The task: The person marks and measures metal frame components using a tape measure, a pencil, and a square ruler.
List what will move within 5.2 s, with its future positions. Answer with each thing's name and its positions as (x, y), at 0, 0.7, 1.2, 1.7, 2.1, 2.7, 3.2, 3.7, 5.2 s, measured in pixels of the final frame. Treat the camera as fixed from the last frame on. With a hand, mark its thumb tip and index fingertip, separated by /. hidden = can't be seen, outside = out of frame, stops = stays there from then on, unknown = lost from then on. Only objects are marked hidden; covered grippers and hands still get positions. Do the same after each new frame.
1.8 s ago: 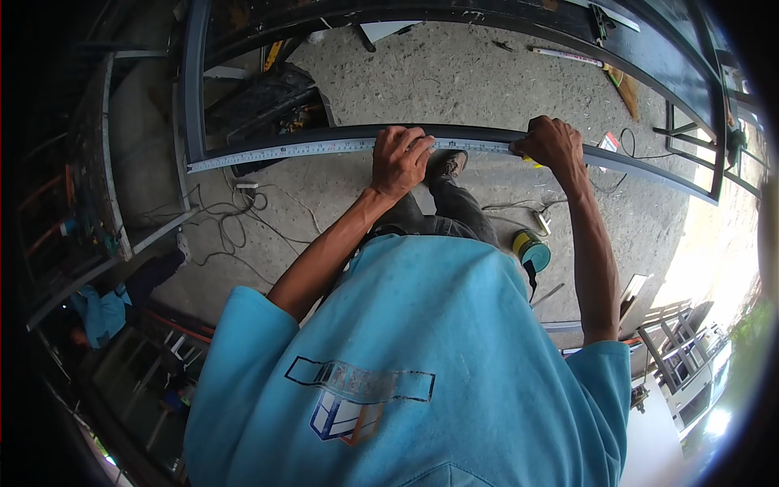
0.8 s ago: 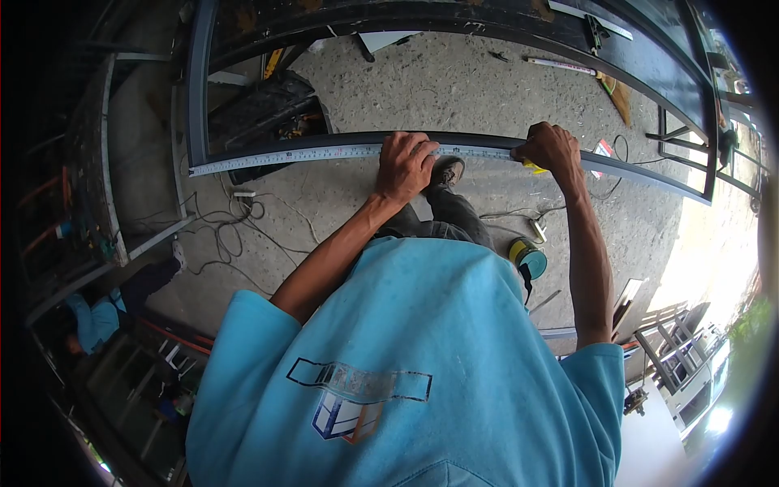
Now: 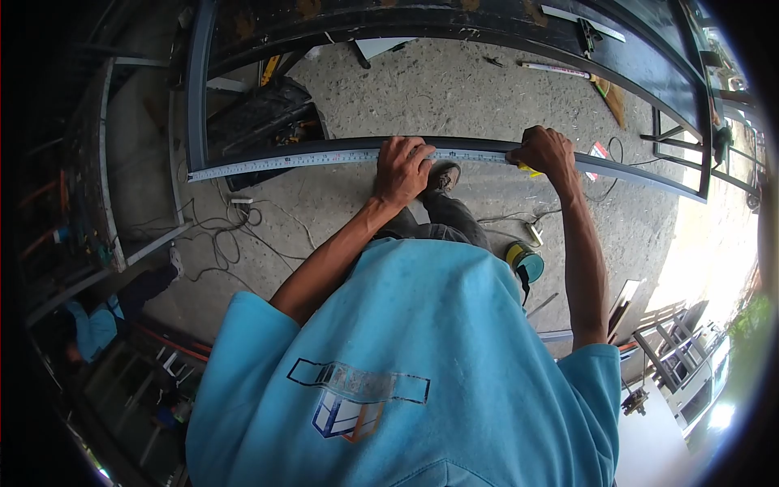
yellow tape measure with white blade: (359, 156) (363, 156) (386, 158) (368, 158) (416, 192) (567, 212) (567, 183) (555, 178) (545, 176)
yellow pencil: hidden hidden (541, 134) (539, 138) (567, 183) (654, 214) (675, 190) (676, 183) (673, 182)
left hand: (430, 163)/(432, 150) (428, 163)/(429, 148) (365, 166)/(369, 147) (260, 172)/(249, 151) (242, 182)/(229, 174) (327, 178)/(295, 174) (458, 170)/(431, 171) (477, 159)/(452, 161) (471, 158)/(449, 161)
right hand: (515, 157)/(530, 153) (516, 158)/(527, 154) (517, 158)/(528, 154) (520, 158)/(530, 159) (550, 202)/(557, 205) (650, 227)/(647, 221) (671, 201)/(668, 196) (667, 193)/(668, 187) (659, 189)/(664, 185)

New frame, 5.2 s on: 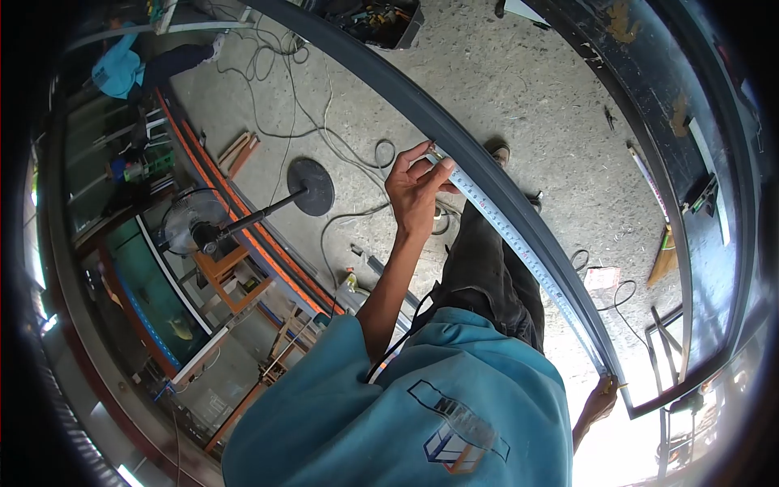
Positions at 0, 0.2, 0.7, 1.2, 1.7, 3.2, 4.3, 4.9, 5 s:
yellow tape measure with white blade: (523, 250) (525, 253) (547, 283) (566, 309) (567, 309) (478, 227) (389, 115) (380, 97) (379, 96)
yellow pencil: (621, 386) (620, 381) (622, 382) (622, 380) (623, 378) (607, 363) (573, 279) (572, 265) (573, 265)
left hand: (450, 161)/(433, 144) (448, 160)/(430, 142) (438, 154)/(414, 133) (429, 141)/(409, 118) (424, 134)/(419, 123) (344, 94)/(330, 83) outside stops
right hand: (605, 375)/(613, 376) (604, 373)/(613, 372) (605, 372)/(616, 370) (604, 373)/(613, 374) (604, 375)/(610, 374) (582, 355)/(595, 355) (528, 269)/(546, 274) (532, 257)/(548, 260) (532, 256)/(548, 260)

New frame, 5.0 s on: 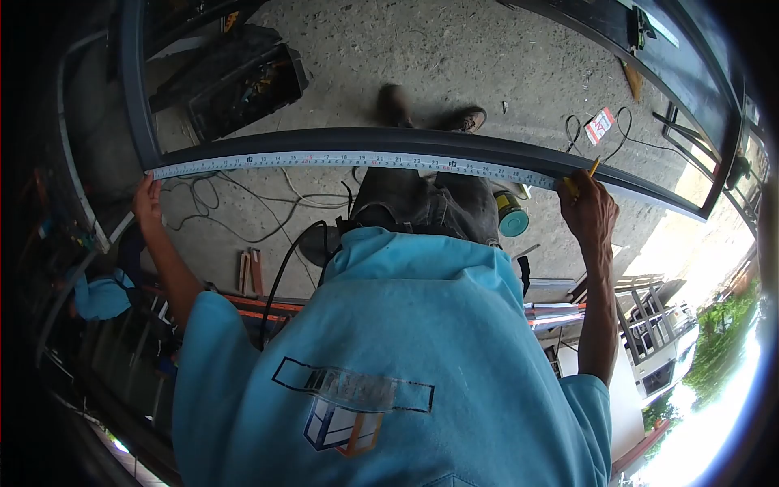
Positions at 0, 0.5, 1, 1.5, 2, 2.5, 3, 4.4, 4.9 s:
yellow tape measure with white blade: (359, 159) (354, 152) (350, 156) (350, 158) (348, 157) (341, 155) (334, 164) (336, 164) (355, 159)
yellow pencil: (594, 168) (578, 161) (575, 165) (573, 168) (571, 168) (572, 169) (561, 173) (568, 160) (566, 155)
left hand: (149, 174)/(148, 173) (150, 174)/(148, 173) (150, 175)/(148, 173) (149, 177)/(147, 173) (150, 177)/(148, 175) (153, 173)/(151, 170) (153, 180)/(150, 176) (231, 156)/(227, 149) (342, 150)/(313, 145)
right hand: (563, 185)/(574, 178) (561, 184)/(560, 167) (557, 190)/(556, 172) (557, 191)/(556, 172) (557, 191)/(555, 172) (558, 188)/(557, 175) (543, 194)/(545, 177) (534, 177)/(550, 171) (531, 176)/(548, 170)

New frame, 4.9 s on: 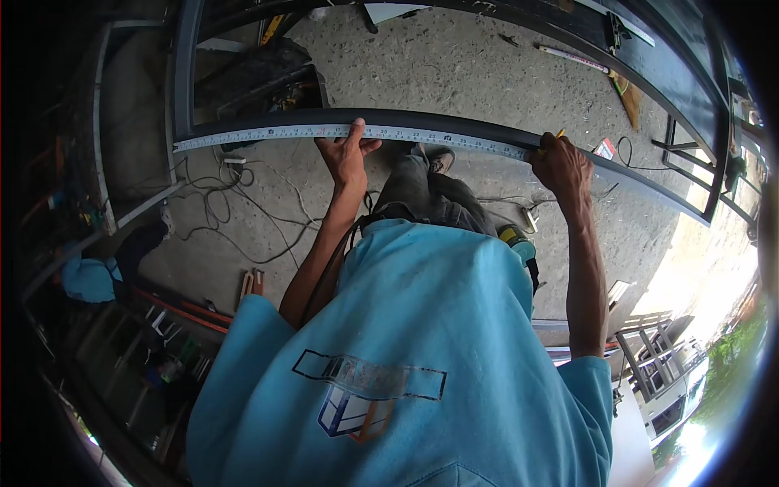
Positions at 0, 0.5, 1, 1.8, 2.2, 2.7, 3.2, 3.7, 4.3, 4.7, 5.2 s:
yellow tape measure with white blade: (371, 131) (362, 133) (368, 128) (366, 127) (327, 123) outside outside outside outside outside (349, 137)
yellow pencil: (560, 134) hidden hidden hidden (549, 130) outside outside outside outside (566, 33) (557, 126)
left hand: (361, 122)/(335, 121) (279, 126)/(256, 147) (179, 140)/(179, 140) (178, 138)/(178, 136) (172, 138)/(170, 138) outside outside outside outside (166, 20)/(167, 19) (175, 150)/(174, 147)
right hand: (531, 155)/(546, 151) (531, 155)/(546, 151) (537, 156)/(547, 153) (533, 155)/(547, 151) (528, 146)/(537, 145) outside outside outside outside outside (521, 147)/(532, 142)

